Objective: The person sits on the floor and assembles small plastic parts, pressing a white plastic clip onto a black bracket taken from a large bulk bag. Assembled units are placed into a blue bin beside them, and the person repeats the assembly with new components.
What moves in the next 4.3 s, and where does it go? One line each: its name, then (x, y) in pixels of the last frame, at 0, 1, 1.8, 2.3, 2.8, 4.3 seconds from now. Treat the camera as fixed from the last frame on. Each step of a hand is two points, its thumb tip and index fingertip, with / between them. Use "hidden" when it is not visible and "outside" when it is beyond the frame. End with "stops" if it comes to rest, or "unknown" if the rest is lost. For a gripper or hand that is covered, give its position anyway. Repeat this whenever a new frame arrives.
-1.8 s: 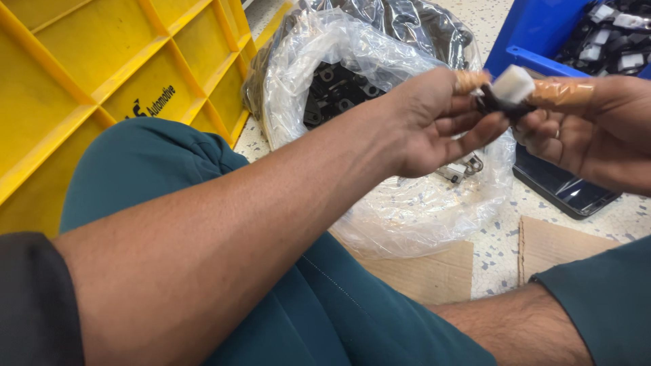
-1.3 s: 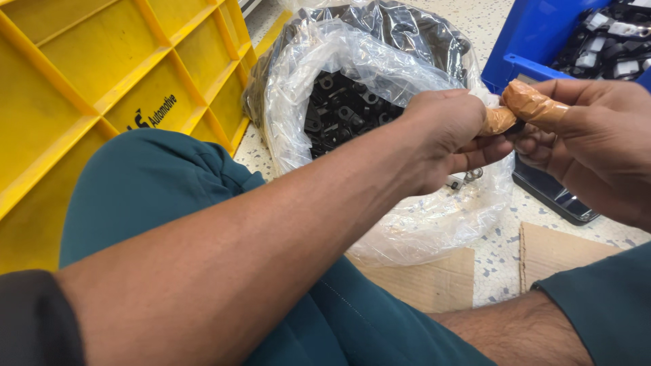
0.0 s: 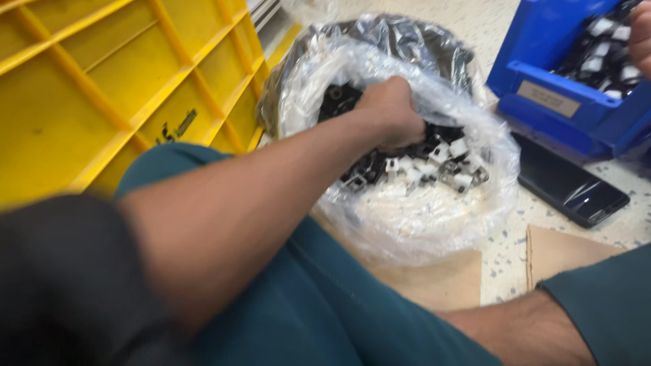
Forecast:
black plastic bracket: hidden (476, 86) (480, 91) (488, 94) (502, 81) (505, 151)
white plastic clip: hidden (524, 58) (492, 77) (508, 102) (516, 105) (514, 133)
left hand: (414, 139)/(407, 137) (466, 65)/(472, 82) (463, 82)/(475, 86) (476, 113)/(475, 98) (490, 104)/(490, 91) (500, 118)/(504, 133)
right hand: (598, 6)/(568, 7) (569, 57)/(561, 54) (518, 105)/(528, 98) (525, 103)/(503, 98) (538, 106)/(507, 104) (522, 95)/(503, 101)

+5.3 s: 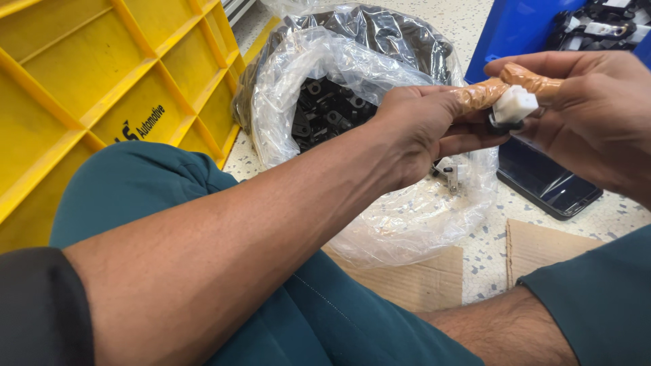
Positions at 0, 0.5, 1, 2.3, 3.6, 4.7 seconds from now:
black plastic bracket: (503, 123) (503, 142) (494, 150) (508, 127) hidden hidden
white plastic clip: (515, 105) (518, 124) (507, 132) (495, 94) hidden hidden
left hand: (475, 87)/(489, 100) (500, 102)/(504, 118) (489, 108)/(491, 122) (499, 120)/(506, 121) (336, 190)/(345, 173) (427, 130)/(446, 136)
right hand: (523, 80)/(494, 77) (521, 83)/(492, 87) (503, 88)/(478, 108) (519, 74)/(494, 81) (447, 209)/(438, 181) (501, 85)/(500, 83)

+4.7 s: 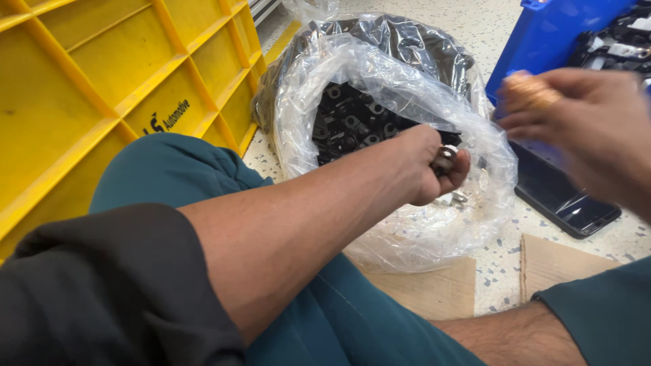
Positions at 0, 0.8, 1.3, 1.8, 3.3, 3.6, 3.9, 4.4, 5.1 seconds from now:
black plastic bracket: (442, 162) (473, 134) (468, 138) (470, 134) (482, 127) stops
white plastic clip: (449, 150) (466, 137) (461, 142) (463, 139) (475, 133) stops
left hand: (442, 140)/(462, 148) (456, 129)/(473, 136) (449, 132)/(469, 140) (452, 128)/(470, 137) (462, 118)/(480, 130) (466, 118)/(484, 130) (468, 117)/(483, 129) (467, 113)/(483, 126) (467, 116)/(481, 133)
right hand: (520, 100)/(519, 98) (517, 202)/(569, 182) (526, 194)/(555, 174) (516, 190)/(558, 191) (515, 176)/(542, 145) (518, 175)/(551, 148) (531, 213)/(568, 179) (515, 187)/(570, 153) (519, 184)/(557, 188)

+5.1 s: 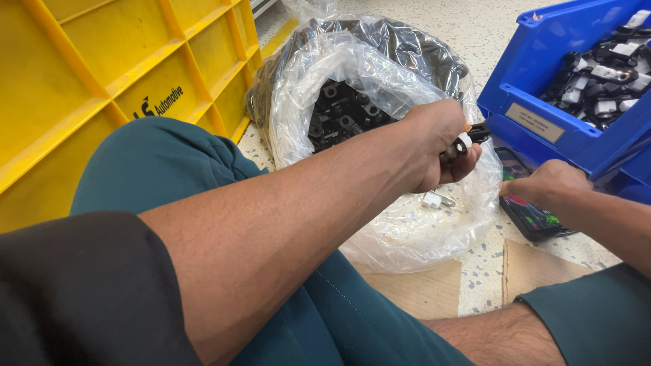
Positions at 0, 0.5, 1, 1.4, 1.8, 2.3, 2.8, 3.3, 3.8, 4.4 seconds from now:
black plastic bracket: (472, 136) (467, 137) (409, 150) (380, 171) hidden hidden hidden (352, 164) (359, 209) (371, 176)
white plastic clip: (463, 141) (459, 142) (414, 143) (385, 162) hidden hidden hidden (359, 159) (362, 222) (390, 185)
left hand: (457, 124)/(469, 141) (454, 126)/(467, 139) (411, 124)/(417, 130) (389, 131)/(392, 138) (441, 148)/(444, 152) (437, 179)/(431, 179) (426, 65)/(411, 65) (372, 146)/(371, 150) (356, 202)/(371, 204) (366, 179)/(371, 184)
right hand: (500, 192)/(535, 198) (499, 190)/(537, 195) (497, 207)/(544, 192) (445, 241)/(465, 250) (381, 270)/(407, 259) (407, 302)/(439, 295) (427, 225)/(433, 228) (420, 137)/(400, 154) (387, 210)/(385, 220) (405, 188)/(393, 182)

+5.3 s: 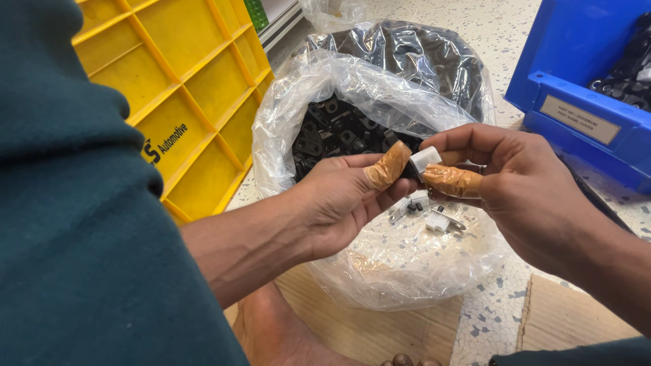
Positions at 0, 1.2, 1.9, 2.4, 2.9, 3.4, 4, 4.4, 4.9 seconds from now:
black plastic bracket: (409, 168) (413, 191) (416, 210) (426, 191) (443, 199) (442, 216) (409, 188) (434, 189) (440, 196)
white plastic clip: (425, 161) (425, 160) (417, 190) (431, 173) (447, 181) (447, 199) (388, 174) (408, 166) (423, 172)
left hand: (398, 159)/(405, 160) (401, 176)/(410, 166) (407, 185)/(422, 187) (406, 159)/(427, 166) (428, 161)/(443, 175) (437, 176)/(447, 188) (414, 179)/(410, 174) (421, 180)/(430, 171) (438, 192)/(448, 182)
right hand: (438, 174)/(422, 158) (433, 178)/(426, 158) (446, 158)/(428, 164) (441, 156)/(423, 151) (445, 147)/(426, 146) (448, 158)/(429, 159) (435, 158)/(414, 184) (445, 166)/(432, 167) (439, 172)/(425, 162)

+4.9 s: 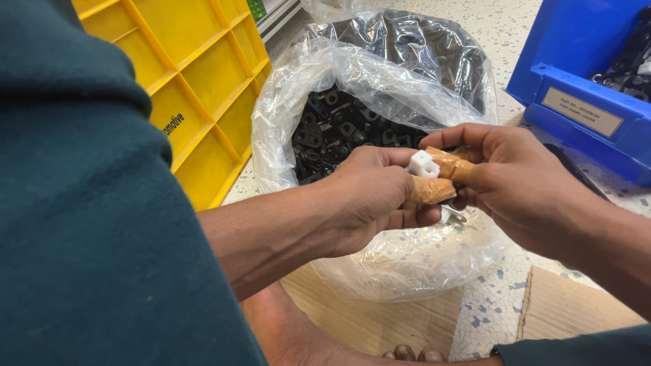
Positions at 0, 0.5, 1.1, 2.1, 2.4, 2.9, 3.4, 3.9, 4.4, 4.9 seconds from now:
black plastic bracket: hidden hidden hidden (346, 193) (392, 159) (396, 155) (397, 145) (409, 131) (417, 151) (410, 163)
white plastic clip: hidden hidden hidden (404, 189) (426, 141) (421, 148) (421, 144) (429, 142) (429, 137) (412, 130)
left hand: (438, 184)/(448, 175) (441, 186)/(448, 178) (352, 184)/(344, 170) (340, 205)/(340, 194) (383, 161)/(380, 176) (385, 136)/(395, 152) (385, 126)/(401, 140) (404, 141)/(409, 134) (400, 136)/(410, 153) (397, 150)/(406, 141)
right hand: (439, 165)/(424, 155) (445, 152)/(427, 150) (488, 126)/(471, 115) (401, 197)/(393, 184) (430, 159)/(416, 132) (427, 168)/(423, 138) (431, 152)/(424, 139) (445, 153)/(428, 144) (439, 152)/(432, 135) (429, 159)/(422, 147)

